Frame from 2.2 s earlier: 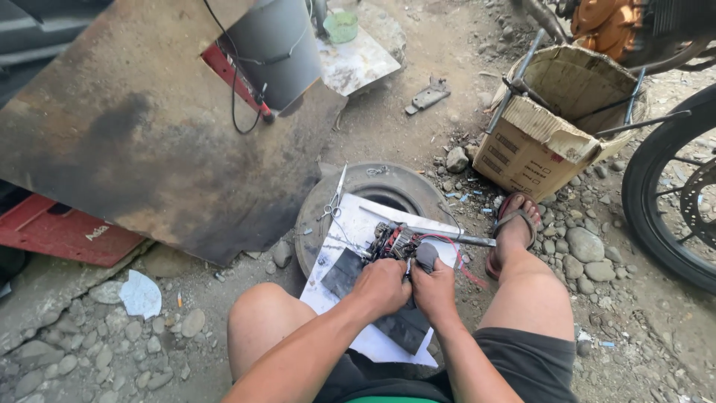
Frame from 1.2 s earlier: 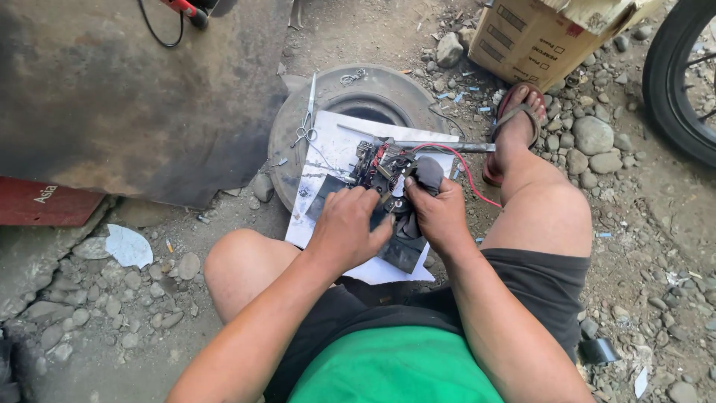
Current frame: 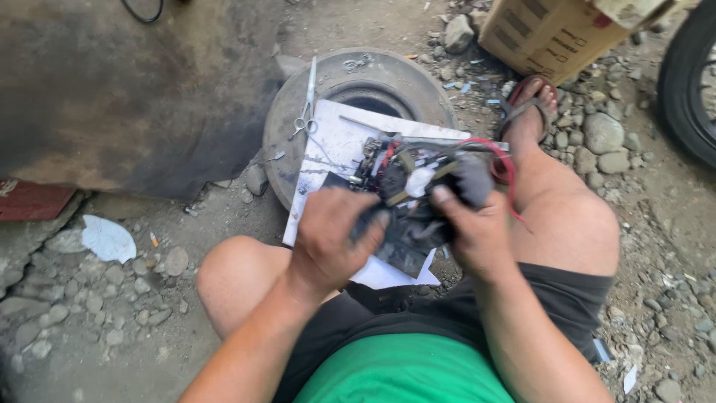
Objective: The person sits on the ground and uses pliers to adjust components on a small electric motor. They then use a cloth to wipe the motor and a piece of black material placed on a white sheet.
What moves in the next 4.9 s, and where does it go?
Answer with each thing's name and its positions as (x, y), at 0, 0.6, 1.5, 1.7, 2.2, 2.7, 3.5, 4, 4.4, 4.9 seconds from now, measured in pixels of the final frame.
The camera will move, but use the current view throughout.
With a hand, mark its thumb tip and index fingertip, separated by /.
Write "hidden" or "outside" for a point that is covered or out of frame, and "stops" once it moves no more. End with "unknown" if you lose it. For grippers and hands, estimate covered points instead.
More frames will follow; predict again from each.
round motor brush plate with red and black wires: (420, 182) (481, 101) (459, 129) (442, 164) (441, 206) (436, 226) (456, 204) (449, 193) (453, 192) (457, 194)
grey cloth: (470, 184) (526, 106) (518, 113) (504, 140) (512, 186) (506, 202) (537, 196) (524, 187) stops
metal scissors: (309, 103) (311, 94) (269, 123) (331, 181) (360, 288) (336, 306) (349, 274) (346, 254) (352, 256) (363, 250)
left hand: (384, 216)/(380, 200) (300, 123)/(303, 119) (286, 142)/(267, 111) (265, 171)/(295, 155) (297, 270)/(291, 258) (254, 279)/(267, 272) (260, 283)/(282, 253) (280, 277)/(294, 229) (293, 281)/(300, 243) (303, 275)/(310, 257)
right hand: (432, 188)/(435, 191) (494, 101)/(498, 87) (488, 119)/(480, 96) (469, 160)/(462, 140) (466, 208)/(463, 199) (459, 227)/(449, 209) (483, 209)/(483, 179) (473, 196)/(471, 196) (476, 193)/(473, 195) (477, 196)/(473, 203)

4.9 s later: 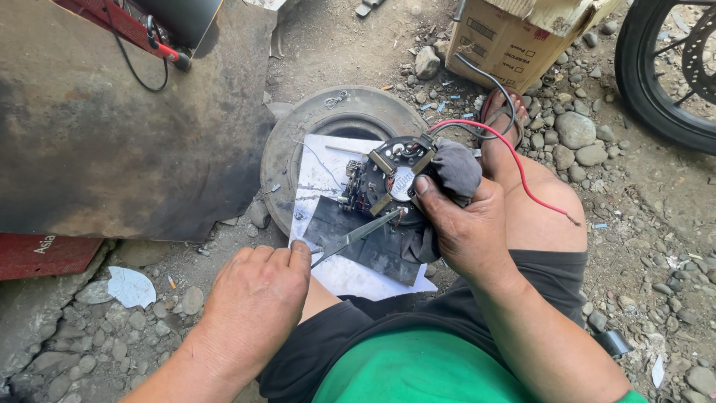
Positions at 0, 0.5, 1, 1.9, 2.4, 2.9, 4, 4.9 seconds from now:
round motor brush plate with red and black wires: (403, 181) (400, 184) (405, 185) (415, 185) (415, 186) (407, 193) (417, 178) (372, 238)
grey cloth: (455, 171) (453, 183) (460, 184) (459, 183) (460, 179) (447, 179) (453, 172) (383, 222)
metal scissors: (338, 244) (337, 248) (340, 247) (362, 249) (356, 249) (347, 248) (363, 227) (344, 239)
left hand: (290, 274)/(295, 257) (289, 283)/(297, 269) (296, 279)/(303, 268) (332, 282)/(338, 277) (329, 276)/(334, 256) (314, 270)/(319, 247) (342, 260)/(342, 252) (338, 280)/(335, 264)
right hand: (419, 181)/(418, 187) (416, 189)/(428, 211) (422, 188)/(431, 207) (427, 180)/(431, 188) (427, 177)/(435, 182) (419, 186)/(423, 195) (417, 169)/(420, 169) (361, 227)/(368, 223)

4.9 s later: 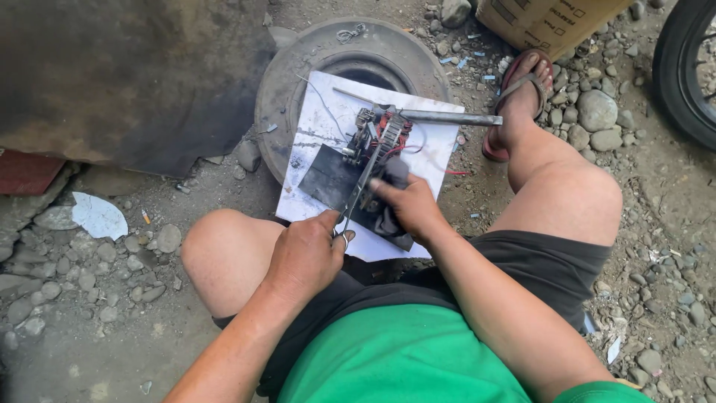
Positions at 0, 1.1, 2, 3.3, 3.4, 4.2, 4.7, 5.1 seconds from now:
grey cloth: (393, 181) (398, 134) (435, 96) (427, 114) (421, 117) (430, 112) (429, 105) (432, 103)
metal scissors: (356, 196) (332, 192) (316, 50) (307, 52) stops
left hand: (342, 238)/(339, 221) (299, 210)/(299, 200) (293, 74)/(286, 46) (400, 103)/(404, 99) (394, 108)/(388, 116) (392, 120)/(384, 121) (389, 120)/(381, 122) (391, 121)/(375, 126)
right hand: (368, 184)/(375, 181) (379, 150)/(393, 139) (422, 88)/(413, 98) (411, 104)/(408, 98) (401, 111)/(405, 95) (410, 115)/(414, 101) (403, 114)/(409, 115) (409, 108)/(416, 89)

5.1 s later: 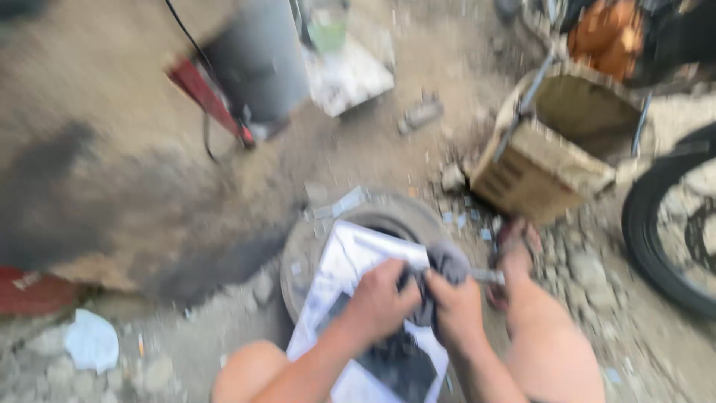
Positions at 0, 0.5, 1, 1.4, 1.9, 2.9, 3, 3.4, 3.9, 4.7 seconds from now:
grey cloth: (446, 269) (447, 273) (447, 271) (450, 267) (455, 268) (474, 261) (468, 264) (461, 266) (460, 267) (467, 266)
left hand: (414, 285)/(399, 287) (424, 279)/(428, 272) (427, 282)/(424, 275) (426, 274)/(422, 272) (424, 280)/(422, 262) (410, 279)/(412, 272) (432, 289)/(427, 267) (429, 274)/(429, 271) (425, 275)/(426, 278) (430, 283)/(425, 274)
right hand: (427, 272)/(431, 254) (430, 272)/(432, 274) (426, 270)/(430, 274) (428, 268)/(432, 273) (433, 268)/(439, 277) (451, 261)/(455, 267) (446, 265)/(451, 271) (435, 263)/(442, 272) (431, 267)/(435, 270) (443, 266)/(445, 271)

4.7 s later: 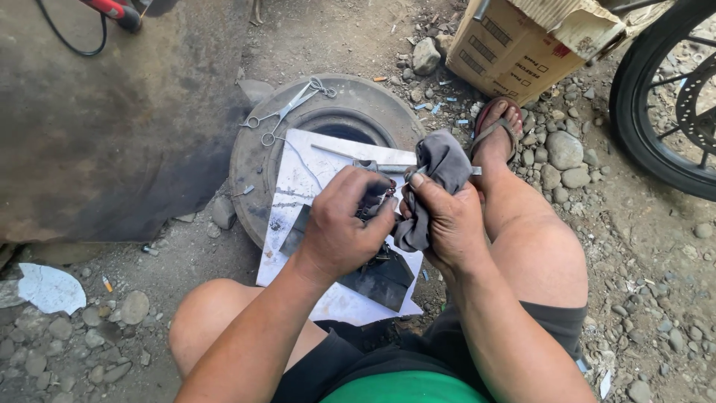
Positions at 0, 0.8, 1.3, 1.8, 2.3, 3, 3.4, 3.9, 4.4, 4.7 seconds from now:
round motor brush plate with red and black wires: (378, 257) (378, 257) (378, 257) (378, 257) (378, 257) (396, 183) (384, 129) (383, 137) stops
grey cloth: (440, 170) (432, 176) (445, 185) (432, 289) (391, 251) (424, 158) (408, 120) (447, 201) (359, 284) (319, 291)
black sandpaper sheet: (354, 264) (354, 264) (354, 264) (354, 264) (354, 264) (354, 264) (354, 264) (354, 264) (318, 262) (317, 261)
left hand: (395, 197)/(389, 186) (387, 187)/(391, 184) (386, 207)/(385, 192) (385, 294)/(389, 282) (328, 302)/(321, 290) (265, 273)/(255, 257) (295, 260)/(293, 256) (295, 251)/(288, 250) (259, 265)/(252, 261) (264, 266)/(255, 260)
right hand: (411, 173)/(414, 179) (406, 181)/(412, 186) (420, 186)/(427, 194) (385, 283)/(402, 280) (403, 265)/(398, 253) (418, 187)/(418, 182) (404, 132)/(404, 129) (449, 229)/(431, 181) (370, 303)/(371, 295) (322, 299)/(324, 293)

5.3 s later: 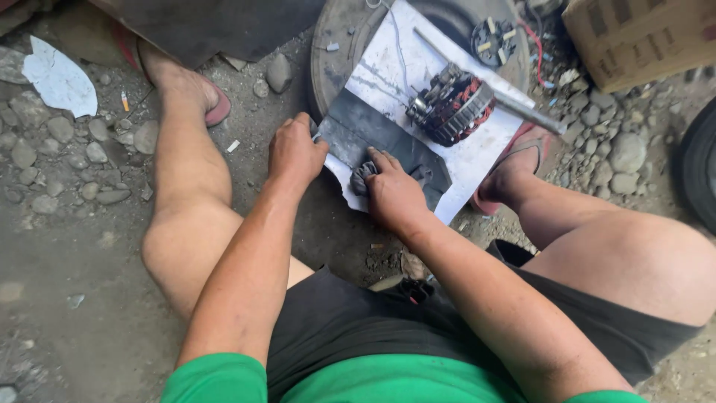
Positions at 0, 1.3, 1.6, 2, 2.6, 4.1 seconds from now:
grey cloth: (365, 178) (372, 179) (369, 181) (372, 183) (465, 251) (362, 182)
black sandpaper sheet: (383, 150) (405, 164) stops
left hand: (317, 141)/(310, 133) (344, 147)/(342, 142) (348, 144)/(344, 141) (349, 146)/(345, 143) (344, 145)/(345, 142) (348, 140)/(346, 136)
right hand: (372, 188)/(370, 182) (383, 186)/(378, 185) (378, 185)/(376, 184) (382, 189)/(381, 188) (439, 296)/(437, 297) (371, 185)/(367, 185)

